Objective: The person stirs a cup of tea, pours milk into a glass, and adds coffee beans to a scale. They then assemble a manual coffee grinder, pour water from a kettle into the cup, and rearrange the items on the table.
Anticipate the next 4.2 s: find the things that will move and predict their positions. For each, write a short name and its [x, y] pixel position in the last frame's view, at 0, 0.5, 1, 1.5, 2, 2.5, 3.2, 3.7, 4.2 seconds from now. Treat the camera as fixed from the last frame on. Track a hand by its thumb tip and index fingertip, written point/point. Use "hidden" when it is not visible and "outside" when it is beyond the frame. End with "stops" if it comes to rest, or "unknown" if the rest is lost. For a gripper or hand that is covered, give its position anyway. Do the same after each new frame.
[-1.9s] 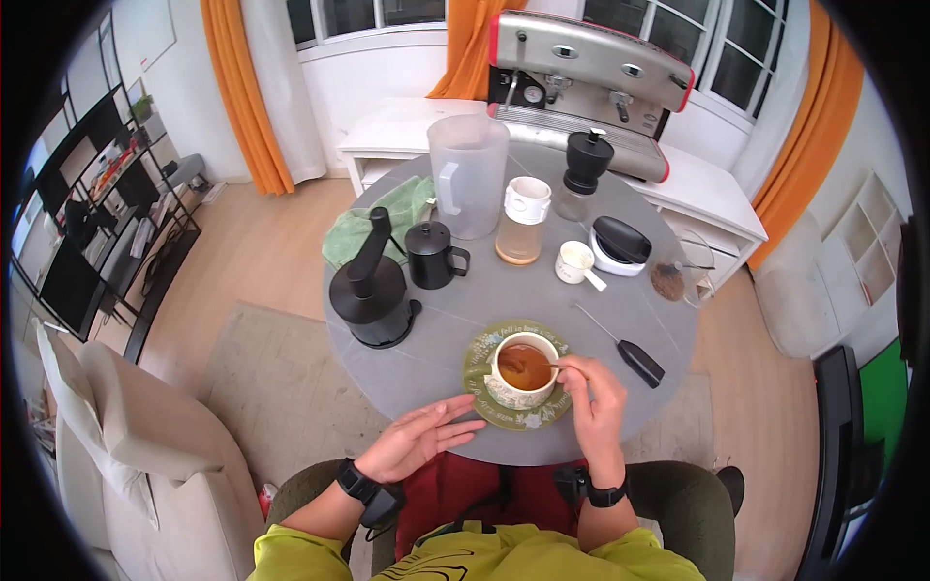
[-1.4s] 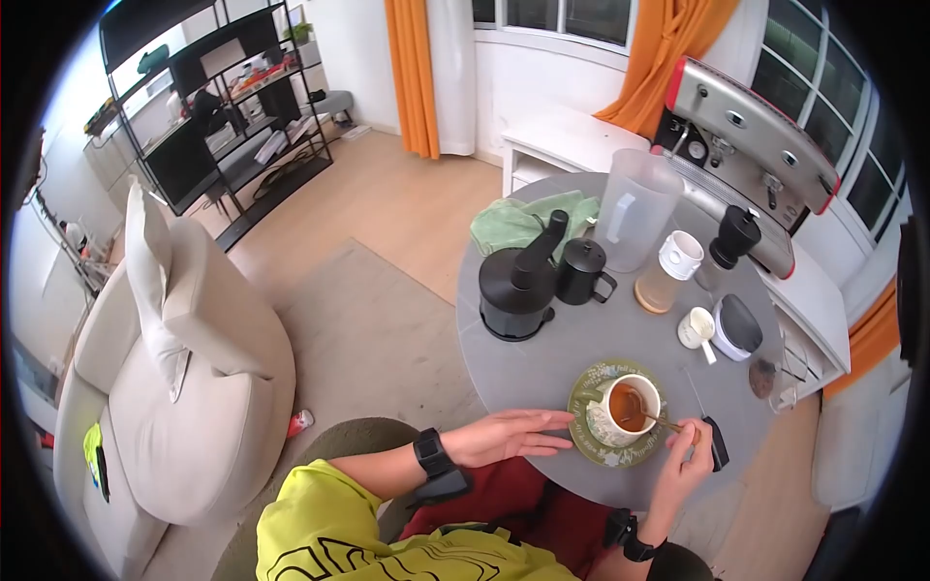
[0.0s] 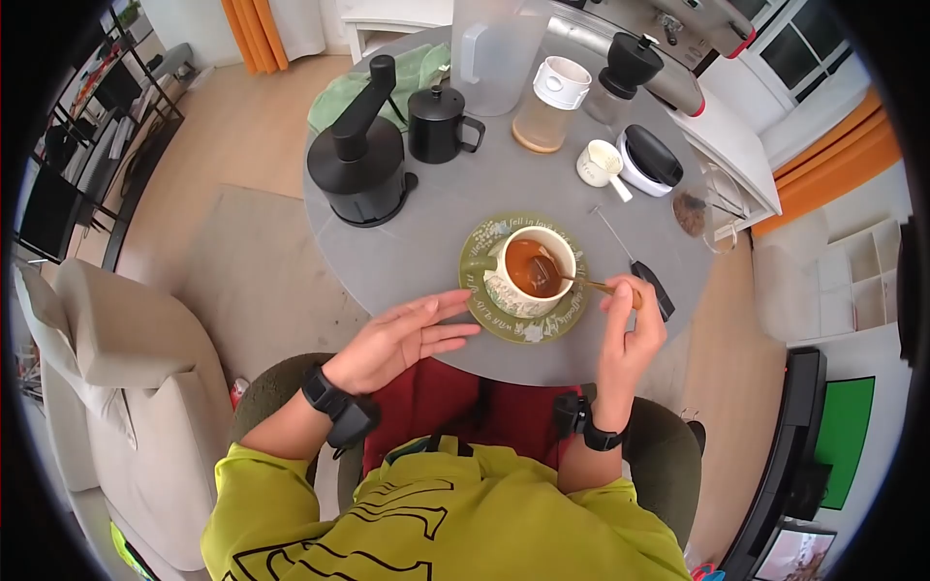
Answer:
gold teaspoon: [578, 280] [567, 264] [559, 280] [571, 295] [583, 269] [564, 286] [571, 295] [582, 273] [570, 274]
right hand: [619, 286]/[610, 284] [605, 285]/[597, 279] [592, 293]/[584, 286] [608, 295]/[601, 292] [612, 284]/[605, 279] [598, 290]/[590, 286] [609, 291]/[598, 291] [612, 288]/[607, 282] [600, 289]/[588, 278]

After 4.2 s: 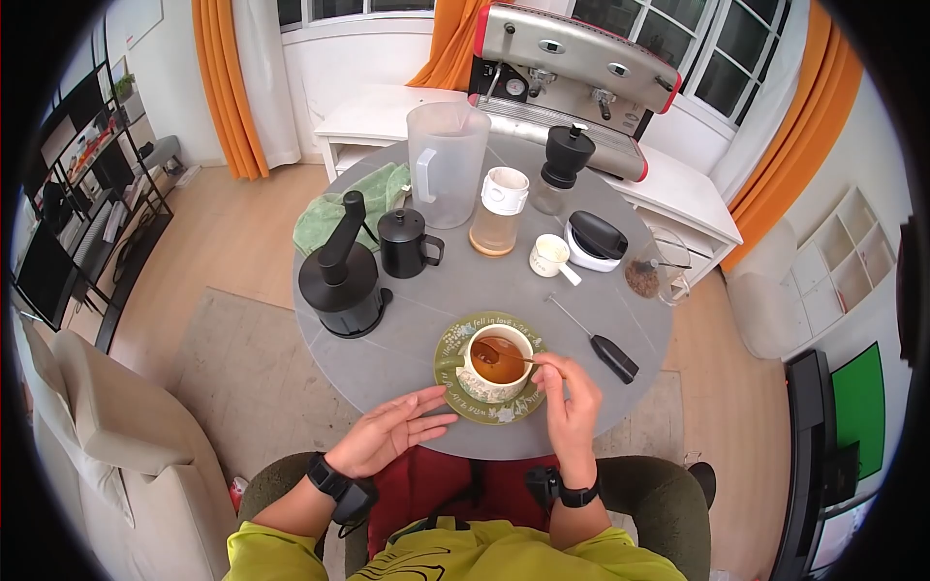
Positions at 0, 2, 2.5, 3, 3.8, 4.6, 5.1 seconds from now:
gold teaspoon: [523, 359] [536, 370] [528, 354] [517, 368] [517, 371] [540, 372] [539, 373]
right hand: [550, 366]/[540, 359] [570, 364]/[563, 364] [558, 365]/[550, 362] [544, 373]/[536, 366] [545, 380]/[539, 372] [577, 394]/[572, 386] [570, 396]/[565, 384]

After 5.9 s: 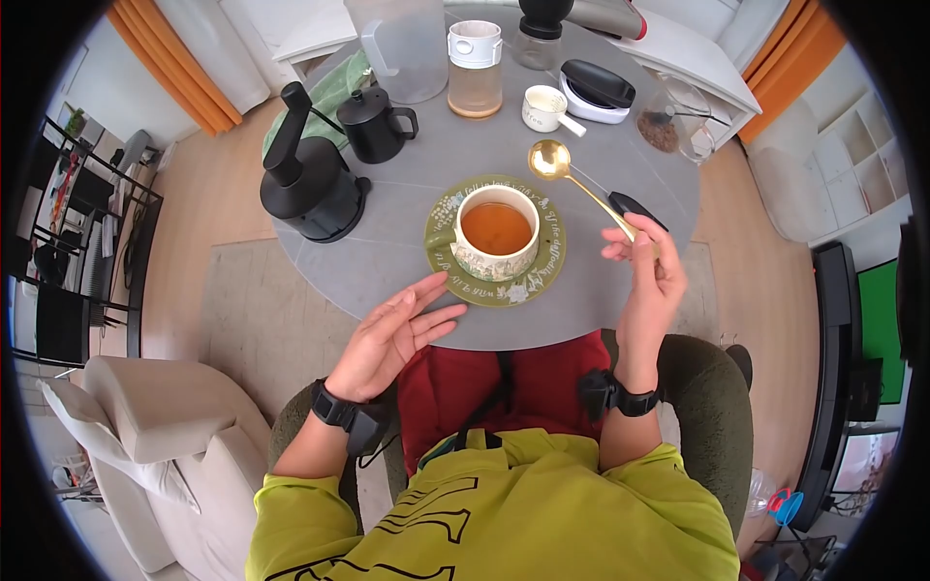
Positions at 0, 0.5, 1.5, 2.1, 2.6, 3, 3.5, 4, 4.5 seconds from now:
gold teaspoon: [591, 193] [558, 219] [519, 180] stops
right hand: [644, 235]/[631, 214] [592, 246]/[587, 234] [444, 254]/[439, 240] [444, 274]/[447, 268] [505, 308]/[500, 297] [536, 288]/[532, 275] [559, 266]/[565, 247] [543, 249]/[557, 263] [548, 223]/[562, 260]

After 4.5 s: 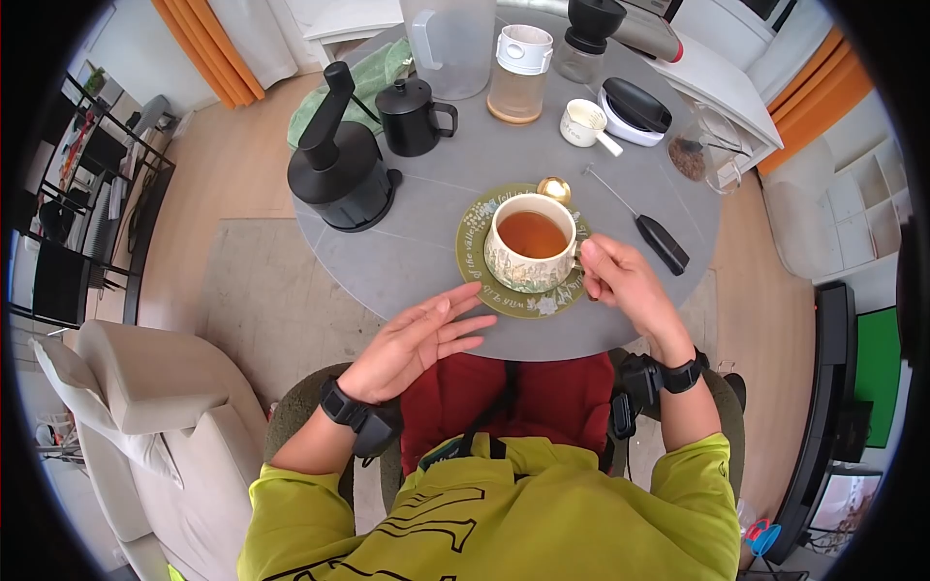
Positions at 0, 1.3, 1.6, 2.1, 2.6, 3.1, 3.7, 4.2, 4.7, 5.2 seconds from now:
floral teacup with green handle: [530, 243] [572, 257] [586, 273] [563, 280] [574, 281] [579, 284] [567, 287] [574, 282] [574, 277] [576, 285]
right hand: [585, 242]/[593, 279] [691, 248]/[653, 277] [700, 251]/[657, 285] [697, 261]/[652, 292] [704, 269]/[657, 298] [708, 270]/[657, 298] [704, 279]/[655, 301] [698, 278]/[654, 293] [700, 278]/[654, 299] [708, 285]/[655, 304]

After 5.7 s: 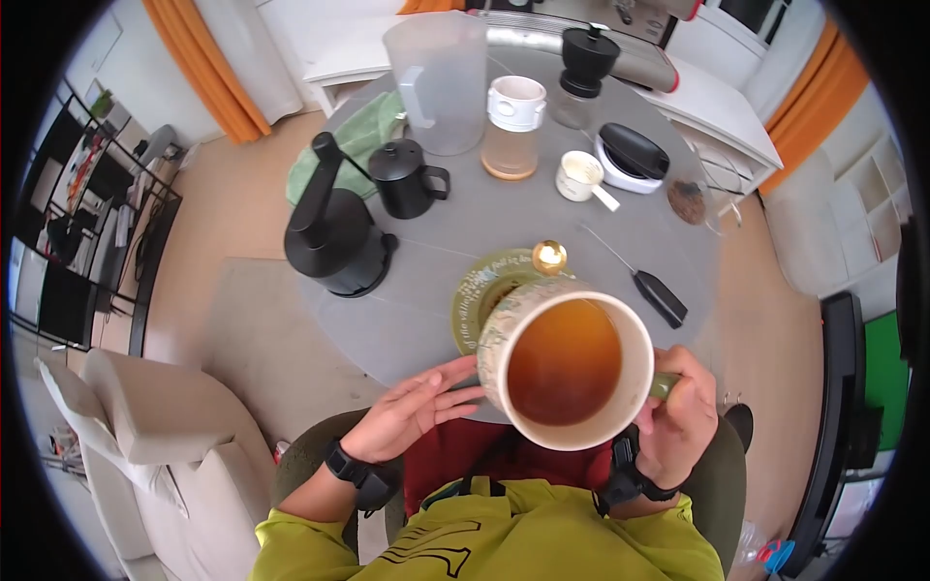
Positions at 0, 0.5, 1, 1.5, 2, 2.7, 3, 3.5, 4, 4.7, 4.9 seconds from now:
floral teacup with green handle: [567, 365] [555, 361] [564, 356] [560, 356] [579, 279] [523, 323] [523, 328] [521, 323] [522, 321] stops
right hand: [686, 377]/[642, 400] [694, 370]/[642, 385] [685, 371]/[636, 383] [682, 364]/[636, 383] [681, 307]/[651, 341] [592, 342]/[574, 370] [587, 345]/[567, 374] [580, 340]/[563, 366] [571, 350]/[562, 354] [576, 337]/[576, 329] [595, 337]/[594, 320]

